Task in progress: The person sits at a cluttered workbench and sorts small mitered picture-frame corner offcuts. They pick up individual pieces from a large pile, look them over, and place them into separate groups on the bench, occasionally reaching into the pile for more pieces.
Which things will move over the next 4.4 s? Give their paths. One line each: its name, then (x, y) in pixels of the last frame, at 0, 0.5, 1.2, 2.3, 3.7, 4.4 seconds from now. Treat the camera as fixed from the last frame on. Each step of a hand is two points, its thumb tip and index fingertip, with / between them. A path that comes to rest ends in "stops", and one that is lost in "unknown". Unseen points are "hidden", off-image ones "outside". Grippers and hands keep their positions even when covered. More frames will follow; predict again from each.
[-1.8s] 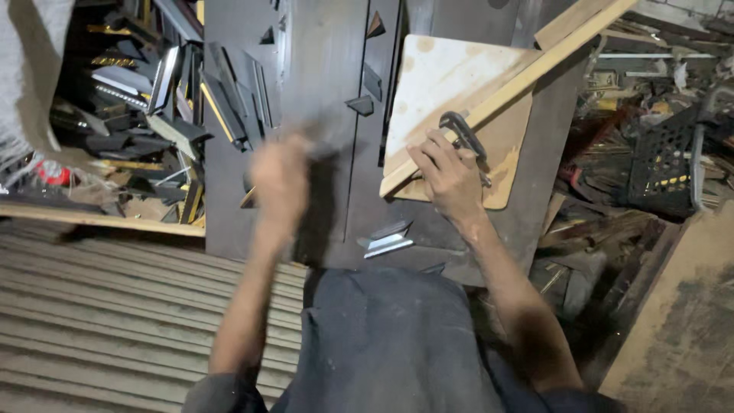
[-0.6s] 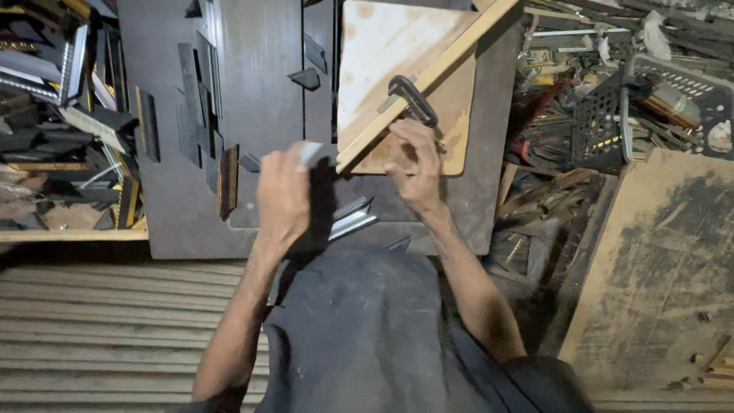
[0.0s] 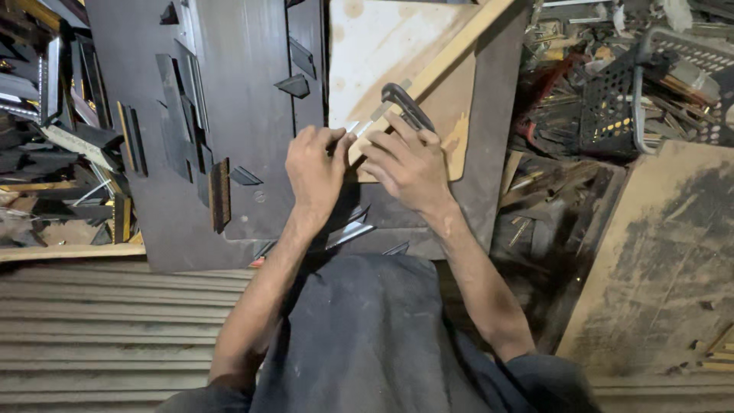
wooden miter sled with fence and C-clamp: (401, 92) (375, 16) (378, 113) outside (379, 106) (381, 102)
short silver-gray molding piece: (357, 130) (341, 171) (319, 226) (317, 194) hidden hidden
dark molding piece with gold trim: hidden hidden (204, 158) (322, 32) hidden hidden
left hand: (340, 134)/(332, 132) (149, 114)/(122, 103) (207, 167)/(213, 163) (211, 107)/(186, 87) (311, 168)/(308, 157) (189, 117)/(172, 112)
right hand: (361, 164)/(359, 142) (349, 74)/(329, 44) (323, 222)/(323, 198) (349, 37)/(328, 15) (360, 162)/(356, 145) (358, 157)/(328, 126)

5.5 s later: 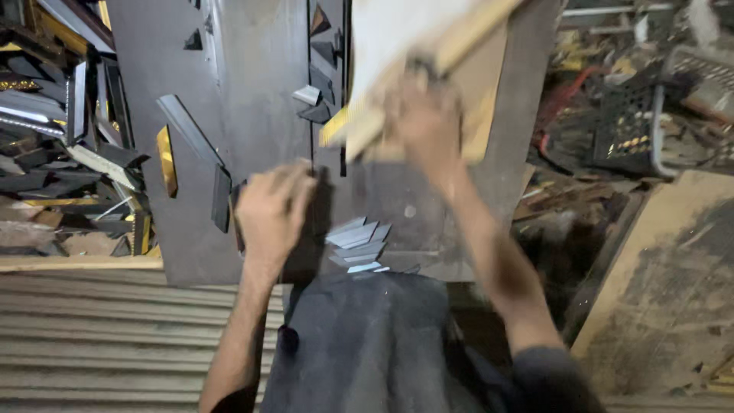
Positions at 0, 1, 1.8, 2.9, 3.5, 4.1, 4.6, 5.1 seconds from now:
wooden miter sled with fence and C-clamp: (427, 67) (422, 149) (420, 104) (420, 149) (433, 36) (423, 140) stops
brown molding piece with gold edge: hidden (342, 198) (358, 153) hidden hidden hidden hidden hidden
dark gray molding piece: (221, 198) (221, 198) hidden (352, 206) (363, 72) (348, 226) stops
narrow yellow-gold molding piece: (166, 161) (166, 161) (166, 161) (166, 161) (166, 161) (200, 154) hidden hidden
long gray molding piece: (189, 130) (189, 130) (189, 130) (189, 130) (189, 130) (189, 130) (189, 130) (172, 104)
left hand: (305, 181)/(300, 165) (323, 210)/(319, 193) (225, 181)/(204, 171) (327, 214)/(321, 199) (254, 162)/(241, 151) (199, 179)/(189, 169) (122, 153)/(90, 143) (151, 115)/(145, 116)
right hand: (389, 119)/(377, 96) (368, 252)/(370, 240) (386, 164)/(369, 137) (390, 200)/(391, 185) (391, 83)/(378, 56) (384, 210)/(374, 206) (380, 234)/(382, 218) (386, 234)/(386, 225)

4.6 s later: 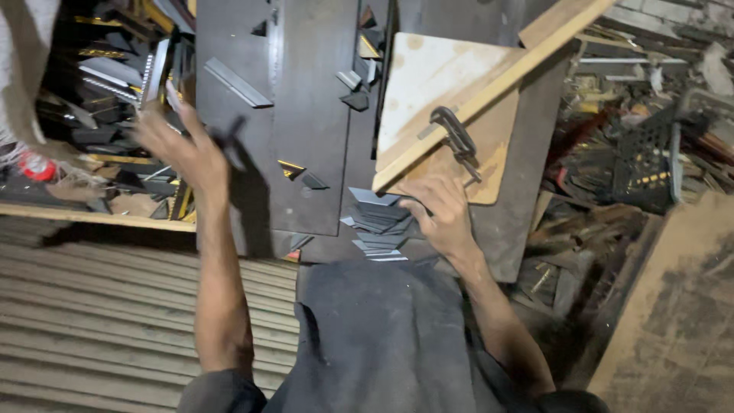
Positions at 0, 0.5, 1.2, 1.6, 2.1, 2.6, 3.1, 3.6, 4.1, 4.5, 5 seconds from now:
wooden miter sled with fence and C-clamp: (450, 117) (450, 117) (448, 112) (450, 80) (451, 109) stops
long gray molding piece: (237, 83) (228, 74) (386, 154) (389, 127) hidden hidden hidden hidden hidden hidden hidden
stack of cut molding pieces: (380, 225) (380, 225) (380, 225) (380, 225) (379, 231) (377, 238) (345, 228) (327, 214) (399, 187) (534, 146) hidden
left hand: (183, 101)/(158, 89) (208, 83)/(203, 84) (375, 165)/(373, 155) (255, 148)/(253, 143) (382, 246)/(374, 195) (377, 254)/(381, 213) (354, 242)/(358, 207) (349, 228)/(331, 195) (428, 217)/(426, 187) (581, 129)/(572, 135) (537, 183)/(536, 174)
right hand: (401, 204)/(405, 187) (407, 206)/(408, 196) (413, 162)/(403, 144) (414, 126)/(400, 102) (394, 200)/(389, 193) (442, 222)/(443, 215) (439, 252)/(444, 235) (395, 268)/(397, 254) (597, 172)/(605, 164) (582, 237)/(576, 229) (579, 229)/(571, 221)

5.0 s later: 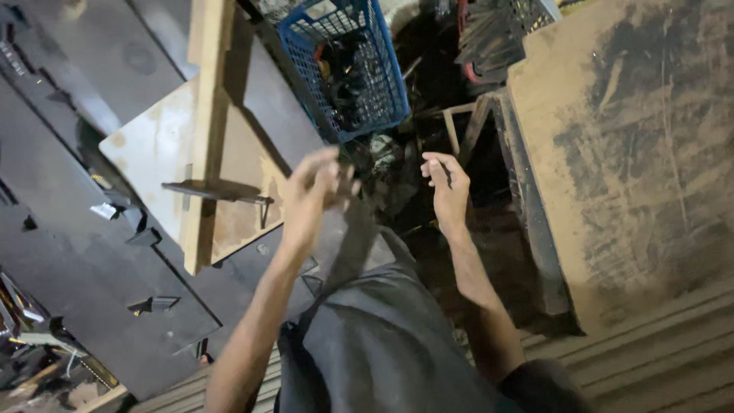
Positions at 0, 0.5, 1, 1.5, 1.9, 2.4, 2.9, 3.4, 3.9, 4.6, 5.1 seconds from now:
black and gold beaded molding piece: hidden hidden hidden hidden hidden hidden hidden hidden hidden (128, 275) (150, 261)
left hand: (329, 171)/(333, 157) (91, 306)/(115, 288) outside outside outside (28, 277)/outside outside outside (102, 260)/(29, 261) (147, 288)/(126, 270) (153, 261)/(156, 252)
right hand: (433, 160)/(425, 155) (350, 197)/(350, 191) (355, 181)/(364, 178) (353, 187)/(362, 184) (354, 188)/(358, 187) (348, 184)/(355, 184) (349, 187)/(354, 185) (346, 188)/(353, 185) (344, 182)/(352, 177) (243, 169)/(247, 147) (239, 170)/(246, 162)

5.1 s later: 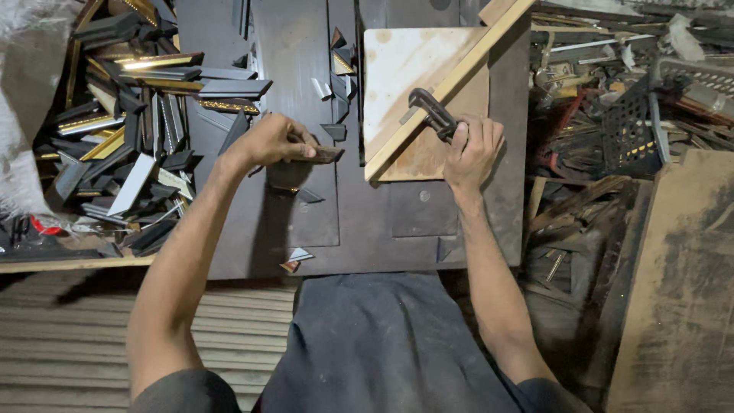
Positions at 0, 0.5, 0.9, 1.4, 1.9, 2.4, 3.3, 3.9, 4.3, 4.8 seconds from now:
wooden miter sled with fence and C-clamp: (427, 104) (427, 105) (427, 107) (425, 136) (427, 128) (426, 48) (427, 125) (426, 123) (426, 40) (428, 121)
black and gold beaded molding piece: (313, 153) (275, 45) (307, 141) (356, 189) (376, 183) (377, 96) (390, 248) stops
gold molding piece with dark back: (234, 132) (234, 132) (234, 132) (234, 132) (234, 132) (270, 150) (329, 179) (384, 166) (375, 65) (383, 199)
left hand: (319, 154)/(318, 149) (279, 3)/(280, 22) (305, 130)/(305, 125) (345, 194)/(337, 187) (364, 192)/(356, 186) (268, 150)/(239, 130) (336, 180)/(324, 176) (377, 178)/(363, 184) (282, 150)/(267, 140) (269, 160)/(255, 150)
right hand: (461, 120)/(458, 118) (459, 118)/(458, 120) (439, 135)/(445, 124) (441, 166)/(447, 155) (410, 174)/(396, 160) (399, 109)/(388, 85) (405, 195)/(405, 184) (404, 183)/(396, 165) (409, 77)/(392, 61) (390, 194)/(380, 183)

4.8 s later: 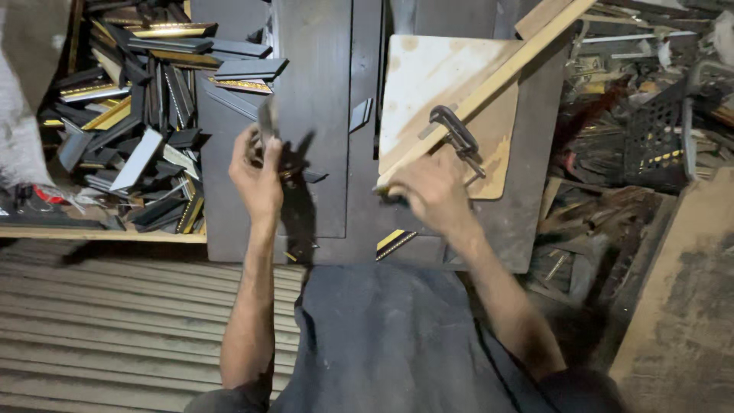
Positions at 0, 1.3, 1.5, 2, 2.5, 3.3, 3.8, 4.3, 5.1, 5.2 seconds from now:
wooden miter sled with fence and C-clamp: (448, 116) (456, 23) (450, 92) (448, 121) (448, 121) (457, 28) (450, 121) (450, 121) (451, 98) (452, 110)
gold molding piece with dark back: (392, 193) (380, 237) stops
silver beaded molding piece: (266, 122) (397, 60) (390, 143) hidden hidden hidden (389, 260) (389, 260) hidden hidden
shiny gold molding piece: hidden hidden hidden (284, 120) (382, 196) (397, 58) (395, 171) (370, 225) stops
ornate brown and gold molding piece: (242, 85) (242, 85) (242, 85) (242, 85) (242, 85) (242, 85) (252, 134) (379, 166) (391, 142) (392, 155)
slim dark gray molding piece: (233, 102) (233, 102) (233, 102) (233, 102) (233, 102) (233, 102) (233, 102) (233, 102) (268, 127) (263, 121)
left hand: (278, 142)/(264, 131) (246, 94)/(234, 68) (238, 82)/(222, 56) (268, 142)/(270, 131) (375, 209)/(371, 188) (302, 150)/(290, 128) (247, 151)/(239, 148) (369, 176)/(364, 168) (267, 152)/(250, 140) (261, 146)/(251, 140)
right hand: (400, 189)/(392, 177) (430, 70)/(415, 53) (416, 141)/(402, 117) (387, 220)/(382, 210) (402, 190)/(395, 178) (426, 67)/(409, 50) (414, 169)/(403, 161) (419, 191)/(420, 182) (421, 144)/(398, 121) (418, 164)/(397, 144)

